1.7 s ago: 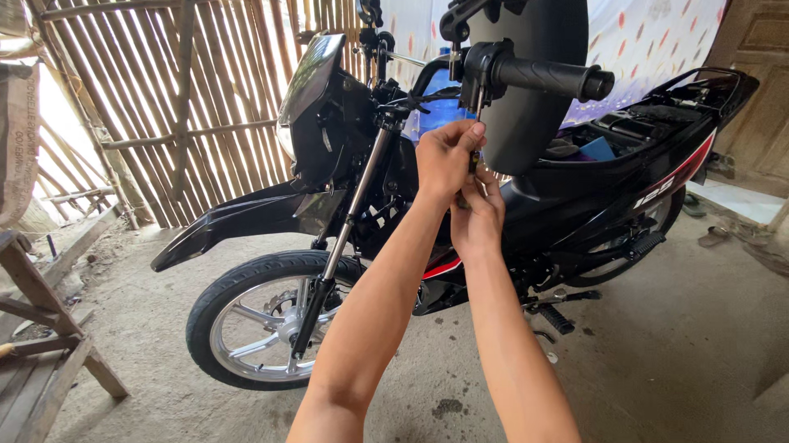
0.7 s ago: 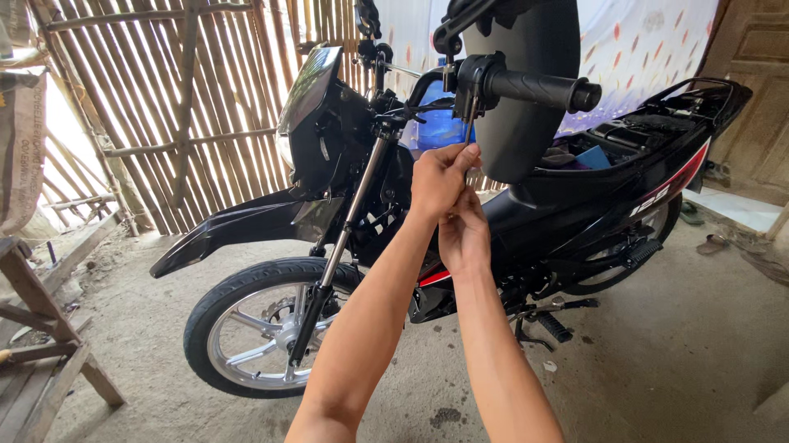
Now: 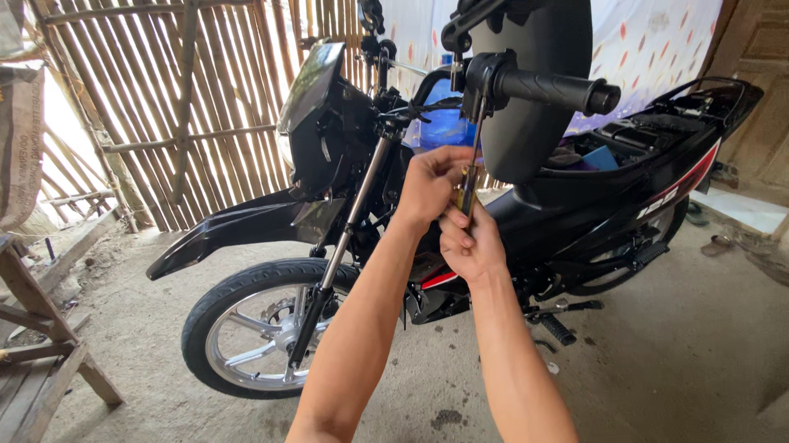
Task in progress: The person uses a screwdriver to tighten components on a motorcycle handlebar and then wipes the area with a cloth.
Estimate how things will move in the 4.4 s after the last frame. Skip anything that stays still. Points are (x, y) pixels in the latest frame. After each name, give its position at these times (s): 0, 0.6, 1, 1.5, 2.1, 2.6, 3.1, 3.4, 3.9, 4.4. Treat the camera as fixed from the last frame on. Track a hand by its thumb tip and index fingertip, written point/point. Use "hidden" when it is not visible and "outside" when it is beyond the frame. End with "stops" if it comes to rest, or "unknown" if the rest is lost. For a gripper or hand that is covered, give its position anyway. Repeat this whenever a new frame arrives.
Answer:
screwdriver with black and yellow handle: (470, 176) (500, 115) (521, 73) (464, 27) (425, 26) (402, 69) (416, 64) (422, 67) (441, 114) (446, 114)
left hand: (465, 169)/(473, 151) (458, 107)/(474, 112) (506, 77)/(494, 82) (492, 57)/(465, 52) (501, 70)/(486, 87) (495, 59)/(466, 51) (477, 61)/(462, 56) (480, 65)/(460, 72) (474, 68)/(433, 78) (472, 66)/(432, 85)
right hand: (476, 188)/(462, 192) (494, 158)/(487, 166) (507, 78)/(506, 100) (464, 36)/(452, 54) (422, 26)/(418, 38) (412, 71)/(399, 76) (422, 62)/(412, 71) (424, 63)/(415, 71) (430, 111)/(431, 118) (439, 117)/(434, 117)

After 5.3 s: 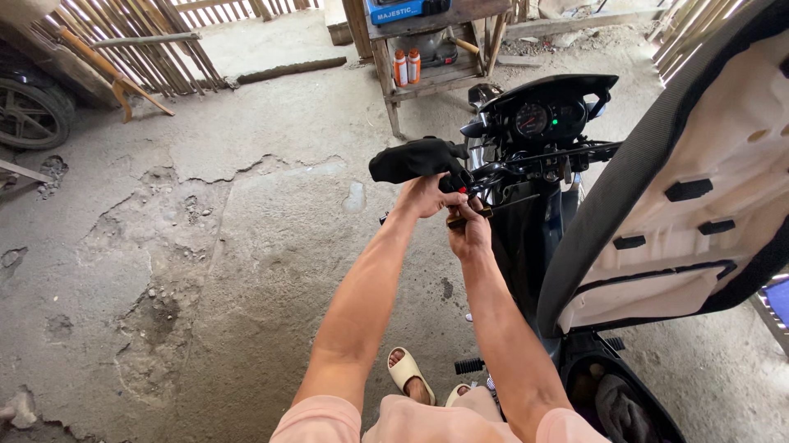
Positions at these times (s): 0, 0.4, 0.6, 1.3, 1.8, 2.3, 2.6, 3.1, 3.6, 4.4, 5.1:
screwdriver with black and yellow handle: (486, 213) (487, 210) (488, 212) (488, 206) (494, 212) (491, 213) (499, 192) (494, 195) (504, 193) stops
left hand: (466, 201)/(448, 172) (467, 201)/(451, 167) (450, 211)/(438, 171) (446, 204)/(432, 184) (458, 203)/(440, 172) (465, 196)/(446, 169) (464, 198)/(444, 167) (466, 199)/(443, 169) (466, 200)/(441, 168) (466, 201)/(443, 171) (466, 203)/(444, 174)
right hand: (465, 199)/(467, 191) (464, 202)/(467, 194) (464, 200)/(467, 190) (466, 196)/(471, 184) (472, 204)/(471, 198) (469, 203)/(469, 197) (489, 176)/(482, 180) (493, 177)/(486, 176) (509, 174)/(500, 171) (482, 174)/(486, 183) (493, 179)/(496, 186)

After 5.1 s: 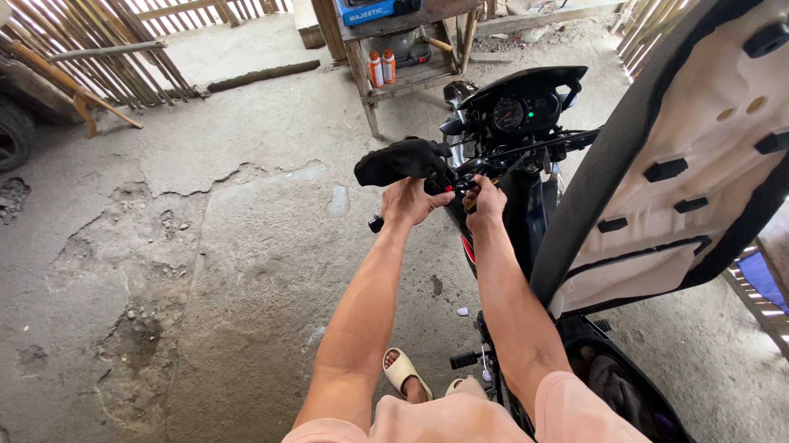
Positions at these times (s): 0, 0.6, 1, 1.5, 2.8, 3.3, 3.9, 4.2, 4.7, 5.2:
screwdriver with black and yellow handle: (491, 185) (491, 185) (487, 185) (471, 202) (469, 205) (469, 209) stops
right hand: (478, 175)/(481, 182) (479, 173)/(481, 180) (464, 173)/(469, 179) (461, 179)/(459, 191) (451, 196)/(447, 198) (452, 198)/(448, 201) stops

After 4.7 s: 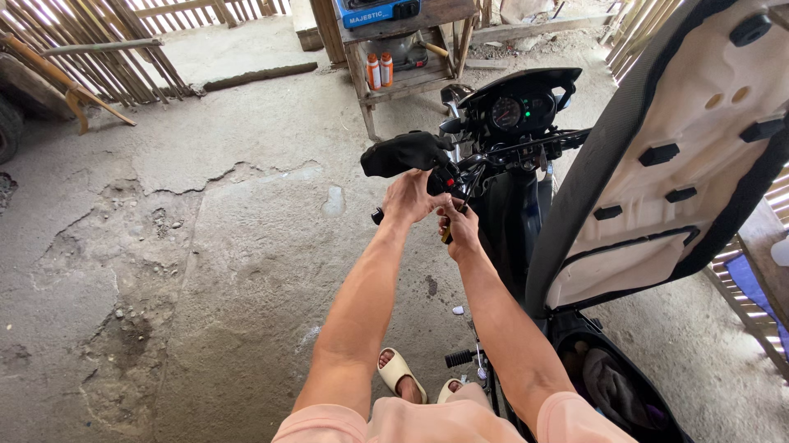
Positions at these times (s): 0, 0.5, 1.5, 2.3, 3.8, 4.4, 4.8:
left hand: (450, 200)/(430, 168) (457, 199)/(427, 176) (440, 204)/(426, 163) (455, 186)/(427, 181) (448, 199)/(430, 166) (453, 187)/(451, 165) (445, 196)/(458, 175)

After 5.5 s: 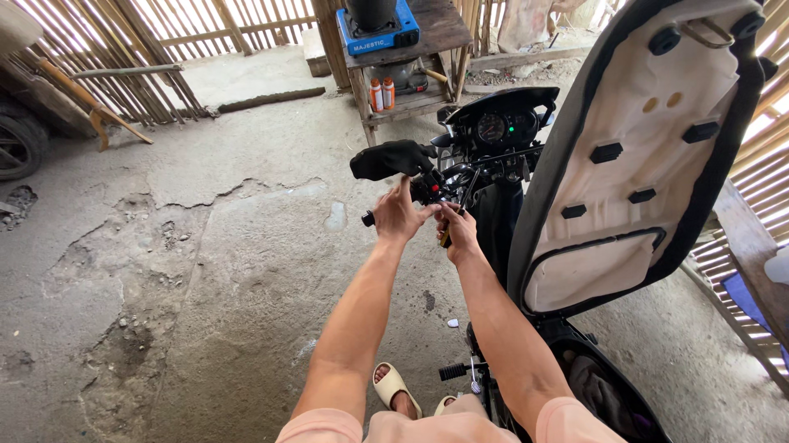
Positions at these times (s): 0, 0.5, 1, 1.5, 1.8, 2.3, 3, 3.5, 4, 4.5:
screwdriver with black and yellow handle: (462, 210) (464, 221) (460, 225) (461, 212) (452, 213) (447, 223) (428, 220) (431, 209) stops
left hand: (436, 205)/(411, 176) (425, 202)/(420, 169) (436, 202)/(418, 170) (441, 198)/(414, 164) (441, 198)/(416, 162) (430, 201)/(433, 162) (421, 204)/(419, 181) (419, 179)/(414, 152) (428, 189)/(411, 156) (420, 192)/(419, 156)
right hand: (444, 205)/(442, 206) (446, 218)/(445, 216) (444, 221)/(441, 218) (451, 201)/(449, 196) (445, 198)/(447, 192) (439, 227)/(441, 224) (424, 226)/(423, 214) (430, 218)/(423, 212) (433, 216)/(428, 206) (428, 213)/(426, 198)

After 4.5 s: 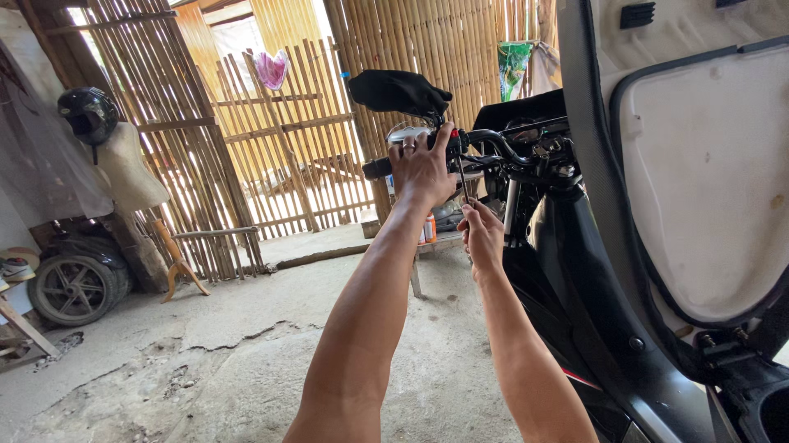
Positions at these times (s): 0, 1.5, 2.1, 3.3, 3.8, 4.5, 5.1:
left hand: (454, 178)/(447, 120) (459, 176)/(447, 118) (457, 177)/(445, 120) (456, 177)/(443, 121) (455, 180)/(440, 124) (440, 177)/(434, 129) (436, 175)/(437, 129)
right hand: (466, 208)/(464, 198) (468, 209)/(475, 207) (483, 217)/(474, 215) (463, 204)/(458, 218) (476, 194)/(462, 216) (455, 208)/(462, 220) (463, 199)/(458, 223)

